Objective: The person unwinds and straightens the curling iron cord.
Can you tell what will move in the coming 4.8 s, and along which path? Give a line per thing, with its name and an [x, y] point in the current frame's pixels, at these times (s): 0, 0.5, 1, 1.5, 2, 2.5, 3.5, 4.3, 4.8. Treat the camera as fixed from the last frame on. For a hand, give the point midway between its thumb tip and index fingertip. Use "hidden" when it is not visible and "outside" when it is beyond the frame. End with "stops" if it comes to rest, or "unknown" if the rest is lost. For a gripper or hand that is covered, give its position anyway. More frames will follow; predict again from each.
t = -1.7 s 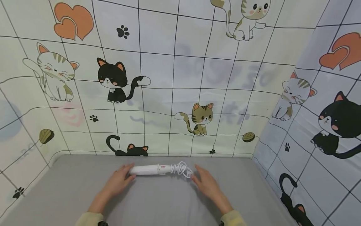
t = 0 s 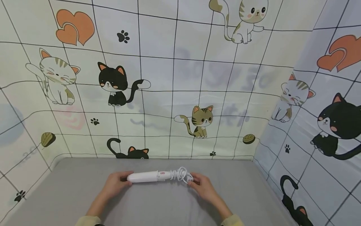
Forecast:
white curling iron with cord: [160, 176] [161, 178] [164, 177] [163, 178] [163, 179] [160, 179] [161, 182] [159, 185] [158, 182]
left hand: [134, 179] [134, 183] [134, 181] [138, 182] [140, 183] [138, 184] [137, 186] [136, 188] [134, 186]
right hand: [191, 179] [194, 181] [200, 180] [201, 183] [201, 182] [199, 182] [203, 173] [197, 179] [202, 181]

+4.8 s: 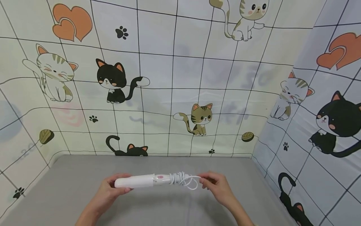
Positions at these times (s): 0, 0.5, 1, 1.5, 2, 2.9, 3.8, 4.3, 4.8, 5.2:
white curling iron with cord: [157, 180] [150, 177] [149, 177] [150, 177] [150, 177] [149, 178] [148, 178] [147, 179] stops
left hand: [133, 184] [127, 183] [126, 183] [126, 183] [127, 183] [125, 184] [123, 185] [123, 185] stops
right hand: [201, 178] [214, 180] [216, 182] [219, 185] [218, 184] [199, 175] [200, 187] [207, 187] [218, 181] [220, 181]

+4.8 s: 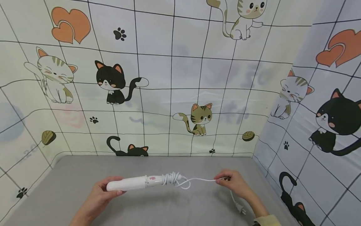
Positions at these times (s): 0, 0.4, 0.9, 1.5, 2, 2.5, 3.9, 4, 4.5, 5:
right hand: [218, 181] [220, 180] [218, 180] [202, 176] [192, 179] [190, 185] [215, 176] [217, 175] [219, 179] [211, 177]

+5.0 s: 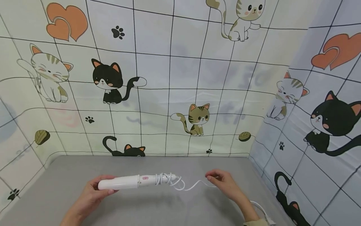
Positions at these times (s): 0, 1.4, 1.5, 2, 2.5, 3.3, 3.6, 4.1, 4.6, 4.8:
white curling iron with cord: [142, 181] [139, 183] [139, 184] [139, 184] [140, 182] [140, 183] [140, 184] [138, 184] [135, 182] [134, 181]
left hand: [116, 185] [112, 188] [113, 188] [113, 189] [114, 187] [114, 188] [114, 188] [113, 188] [109, 188] [107, 188]
right hand: [209, 177] [194, 188] [195, 185] [201, 181] [206, 180] [191, 181] [184, 182] [183, 190] [188, 186] [193, 185]

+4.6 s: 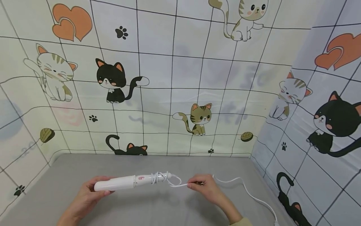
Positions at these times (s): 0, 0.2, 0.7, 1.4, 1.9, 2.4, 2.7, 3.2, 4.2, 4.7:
white curling iron with cord: [137, 180] [136, 180] [134, 186] [133, 184] [136, 185] [136, 187] [136, 188] [135, 182] [132, 180] [123, 182]
left hand: [111, 186] [110, 186] [109, 188] [106, 188] [109, 187] [109, 189] [109, 190] [108, 187] [104, 186] [92, 188]
right hand: [190, 186] [194, 184] [200, 183] [194, 175] [184, 175] [178, 184] [179, 186] [184, 184] [190, 186] [198, 175]

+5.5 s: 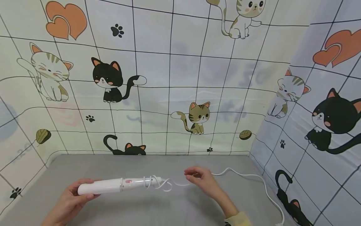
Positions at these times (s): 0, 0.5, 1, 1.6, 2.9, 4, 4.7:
white curling iron with cord: [124, 184] [127, 186] [127, 187] [120, 182] [122, 191] [123, 198] [119, 193]
left hand: [95, 188] [99, 188] [99, 190] [91, 189] [92, 193] [92, 199] [88, 196]
right hand: [187, 175] [173, 183] [173, 186] [181, 184] [173, 177] [162, 186] [170, 184]

